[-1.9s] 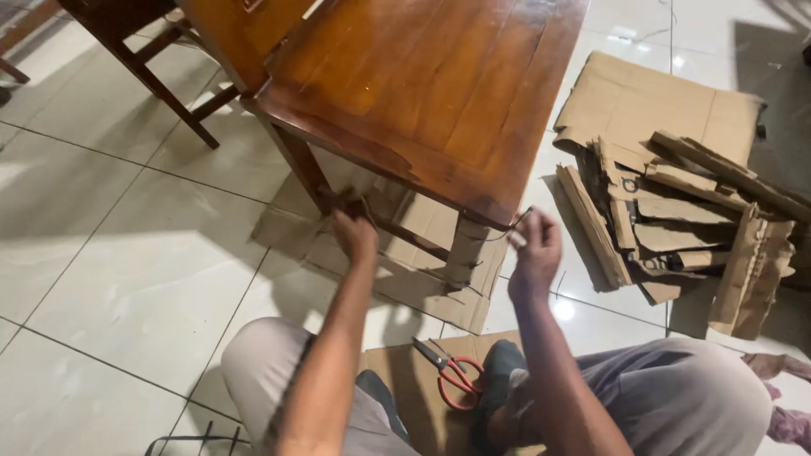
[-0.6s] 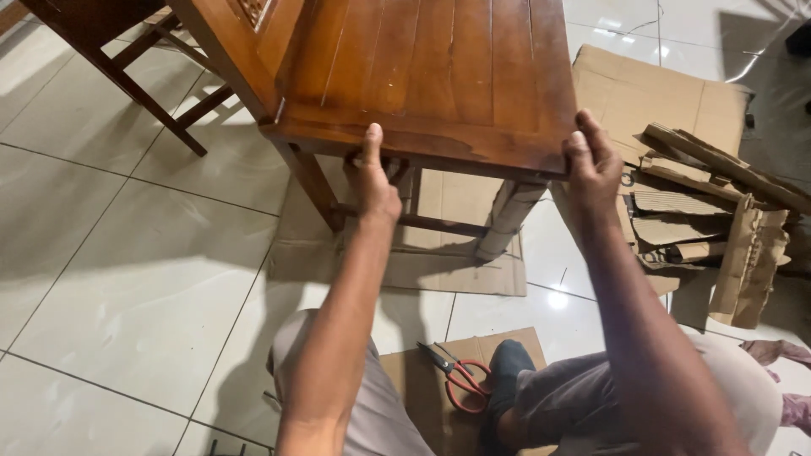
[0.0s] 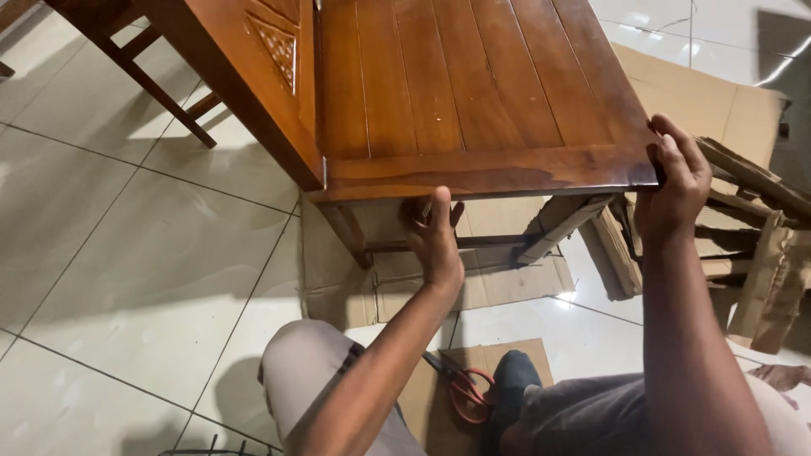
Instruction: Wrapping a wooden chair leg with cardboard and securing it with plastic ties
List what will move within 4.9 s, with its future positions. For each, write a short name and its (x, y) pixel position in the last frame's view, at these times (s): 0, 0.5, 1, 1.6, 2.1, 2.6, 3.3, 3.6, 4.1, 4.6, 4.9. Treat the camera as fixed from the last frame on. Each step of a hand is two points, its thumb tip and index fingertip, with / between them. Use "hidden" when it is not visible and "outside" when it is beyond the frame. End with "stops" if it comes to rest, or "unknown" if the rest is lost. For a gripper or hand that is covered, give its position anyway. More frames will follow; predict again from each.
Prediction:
cardboard wrapping strip: hidden hidden (422, 263) (411, 228) (426, 259) (429, 279) (445, 330) (466, 341) (489, 364) (512, 392) (519, 397)
short black plastic tie: hidden hidden hidden hidden hidden hidden hidden (476, 283) (523, 308) (589, 346) (594, 357)
left hand: (442, 196)/(429, 200) (429, 239)/(416, 237) (396, 235)/(395, 248) (397, 221)/(398, 224) (427, 290)/(426, 286) (423, 286)/(397, 285) (459, 324)/(445, 317) (471, 348)/(470, 338) (487, 389)/(484, 368) (500, 411)/(507, 420) (503, 411)/(507, 420)
right hand: (664, 151)/(657, 118) (653, 186)/(634, 178) (512, 285)/(512, 275) (478, 296)/(472, 291) (447, 305)/(467, 269) (455, 342)/(463, 335) (455, 324)/(453, 328) (481, 288)/(505, 275) (544, 309)/(550, 316) (613, 334)/(590, 340) (627, 330)/(612, 338)

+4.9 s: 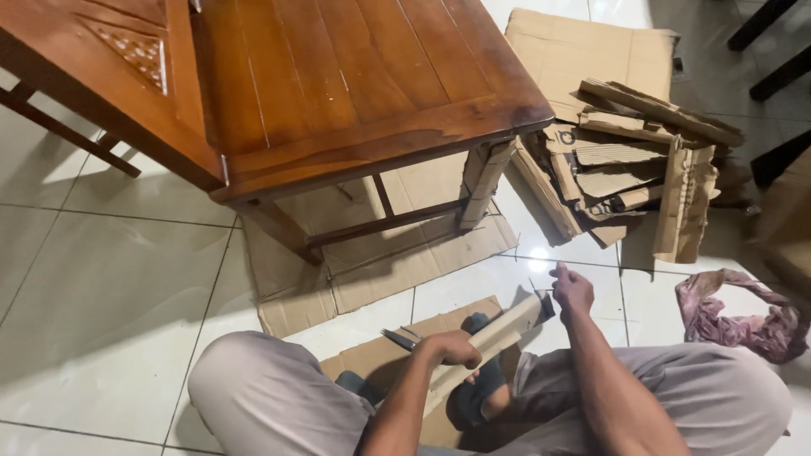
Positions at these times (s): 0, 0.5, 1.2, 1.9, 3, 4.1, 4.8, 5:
wooden chair: (336, 86) (336, 86) (336, 86) (336, 86) (336, 86) (336, 103) (359, 82) (363, 84)
cardboard wrapping strip: (482, 348) (463, 323) (433, 267) (224, 286) (232, 263) (249, 254) (262, 238) (284, 246)
short black plastic tie: (542, 295) (593, 311) (552, 291) (505, 268) stops
left hand: (469, 365)/(474, 372) (469, 346)/(463, 332) (449, 282)/(417, 251) (216, 248)/(217, 243) (295, 223)/(274, 211) (274, 219)/(252, 208) (296, 217)/(269, 199) (318, 227)/(288, 217)
right hand: (564, 263)/(555, 275) (578, 296)/(588, 293) (452, 269)/(459, 254) (278, 266)/(288, 257) (291, 273)/(292, 261) (477, 182)/(500, 156) (489, 139)/(499, 113) (495, 138)/(505, 107)

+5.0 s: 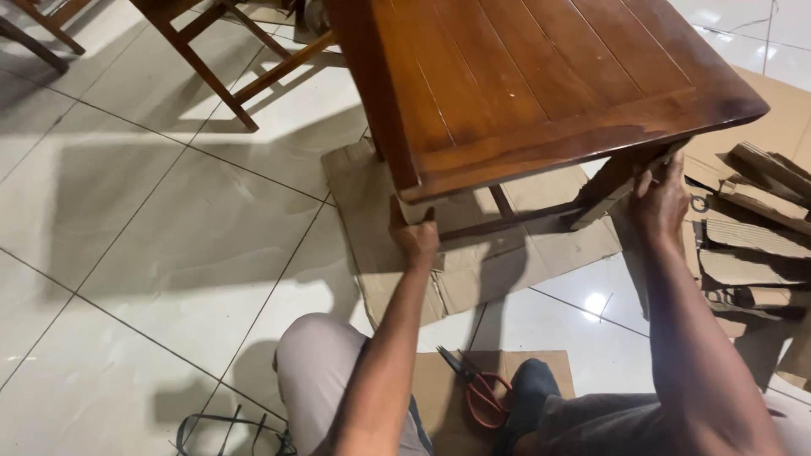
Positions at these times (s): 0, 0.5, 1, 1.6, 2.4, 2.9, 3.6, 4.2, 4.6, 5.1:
wooden chair: (520, 82) (538, 98) (516, 106) stops
cardboard wrapping strip: (418, 222) (422, 250) (433, 250) (424, 258) (443, 246) (438, 251) (438, 251) (438, 251) (406, 273) (413, 260)
long black plastic tie: (440, 192) (440, 192) (440, 192) (440, 192) (440, 192) (440, 192) (412, 219) (408, 298) (461, 298) (433, 253)
left hand: (430, 211)/(407, 193) (454, 226)/(434, 224) (454, 238)/(432, 220) (466, 271)/(419, 239) (422, 249)/(423, 239) (438, 226)/(447, 214) (421, 251)/(421, 251) (423, 300)/(420, 297) (417, 294)/(390, 280) (433, 255)/(411, 240)
right hand: (651, 175)/(679, 145) (602, 218)/(599, 215) (481, 275)/(482, 268) (471, 268)/(476, 265) (410, 351)/(407, 320) (430, 365)/(422, 339) (417, 344)/(412, 324) (414, 325)/(419, 300) (474, 306)/(465, 309) (439, 259)/(439, 257)

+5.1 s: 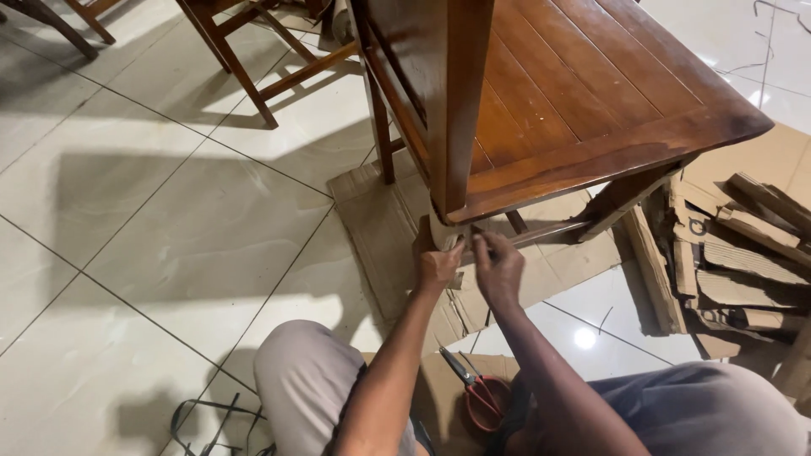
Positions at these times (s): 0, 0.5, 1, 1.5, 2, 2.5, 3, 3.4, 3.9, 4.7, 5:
long black plastic tie: (473, 233) (451, 239) (421, 217) (425, 243) (449, 245) (447, 257) (445, 266) (442, 261) (447, 252) (454, 258) (453, 260)
left hand: (467, 239)/(447, 224) (441, 229)/(445, 219) (426, 213)/(438, 211) (433, 231)/(432, 233) (437, 238)/(435, 246) (442, 252)/(441, 254) (444, 259)/(444, 260) (451, 267)/(451, 269) (446, 265)/(447, 257) (449, 260)/(452, 260) (450, 256)/(451, 261)
right hand: (478, 240)/(476, 239) (430, 249)/(456, 257) (438, 255)/(457, 262) (442, 253)/(462, 258) (465, 252)/(470, 238) (449, 267)/(445, 263) (435, 287)/(431, 286) (448, 258)/(451, 259) (456, 262)/(454, 261) (469, 267)/(460, 264) (468, 271)/(461, 272)

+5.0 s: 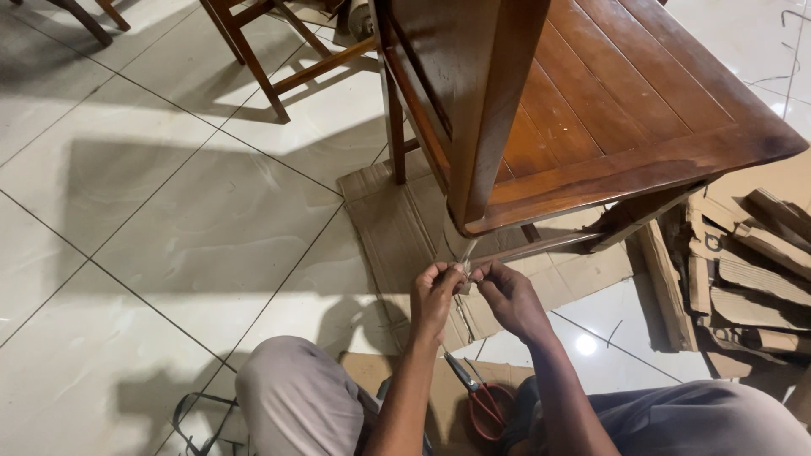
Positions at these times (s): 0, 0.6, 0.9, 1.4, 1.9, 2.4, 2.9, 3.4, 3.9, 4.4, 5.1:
left hand: (461, 267)/(462, 271) (459, 270)/(461, 271) (462, 275)/(462, 273) (458, 268)/(461, 268) (446, 260)/(454, 263) (466, 263)/(464, 265) (460, 265)/(459, 261) (457, 273)/(461, 265) (450, 263)/(452, 265) (440, 261)/(443, 266) (434, 248)/(437, 253)
right hand: (480, 284)/(473, 284) (465, 281)/(466, 279) (472, 271)/(470, 269) (466, 275)/(466, 267) (470, 268)/(471, 272) (474, 269)/(476, 264) (469, 271)/(466, 268) (466, 274)/(467, 270) (476, 269)/(479, 268) (490, 266)/(491, 269) (501, 251)/(486, 249)

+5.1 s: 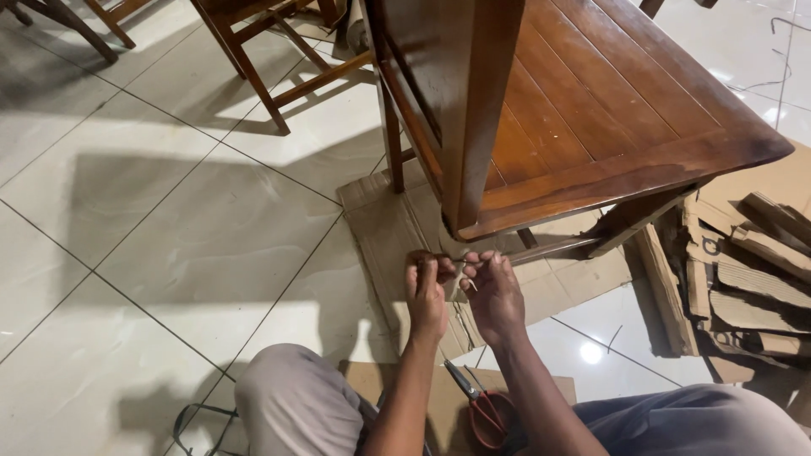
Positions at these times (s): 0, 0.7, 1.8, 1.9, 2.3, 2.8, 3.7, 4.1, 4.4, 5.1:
left hand: (432, 254)/(435, 259) (420, 242)/(422, 246) (457, 261)/(458, 256) (457, 261)/(460, 257) (453, 262)/(457, 259) (455, 259)/(458, 258) (456, 264)/(457, 262) (439, 258)/(441, 259) (450, 256)/(447, 257) (441, 254)/(439, 255)
right hand: (499, 256)/(484, 254) (493, 239)/(487, 246) (469, 273)/(465, 274) (468, 271)/(462, 274) (468, 264)/(466, 265) (467, 263)/(469, 263) (466, 264)/(467, 267) (477, 261)/(478, 261) (474, 266)/(477, 266) (479, 272)/(480, 280)

